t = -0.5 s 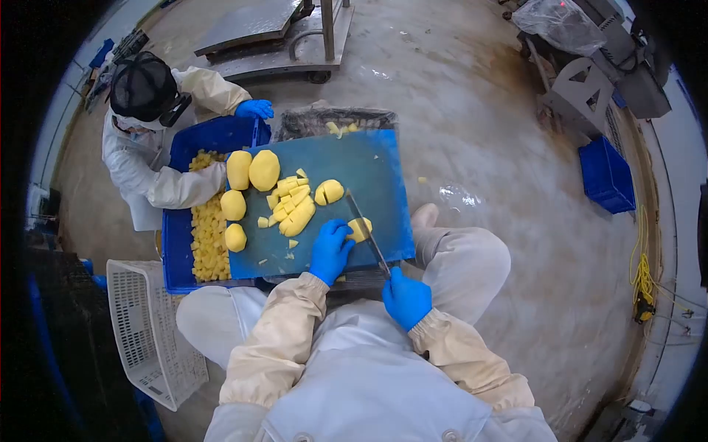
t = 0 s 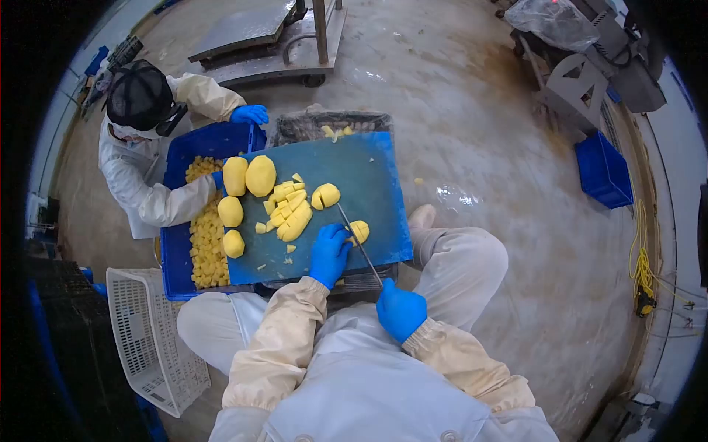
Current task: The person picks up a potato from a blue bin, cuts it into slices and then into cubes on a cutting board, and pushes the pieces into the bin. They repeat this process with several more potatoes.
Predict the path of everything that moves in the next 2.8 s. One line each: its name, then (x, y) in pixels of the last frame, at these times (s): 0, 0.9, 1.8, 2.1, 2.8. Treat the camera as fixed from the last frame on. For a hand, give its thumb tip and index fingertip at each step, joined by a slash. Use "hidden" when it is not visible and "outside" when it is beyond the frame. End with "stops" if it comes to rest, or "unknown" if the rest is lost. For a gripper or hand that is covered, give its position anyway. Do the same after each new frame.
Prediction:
cleaver knife: (358, 243) (373, 212) (378, 201) (385, 199) (379, 219)
large whole peeled potato: (261, 176) (261, 176) (256, 170) (261, 167) (353, 216)
chopped potato half: (357, 232) (309, 201) (318, 200) stops
chopped potato half: (325, 197) (315, 181) stops
left hand: (348, 245)/(347, 234) (325, 210)/(332, 193) (269, 166)/(267, 152) (271, 168)/(269, 149) (354, 217)/(339, 198)
right hand: (385, 297)/(387, 290) (387, 256)/(394, 253) (390, 249)/(395, 243) (395, 245)/(400, 242) (392, 266)/(399, 261)

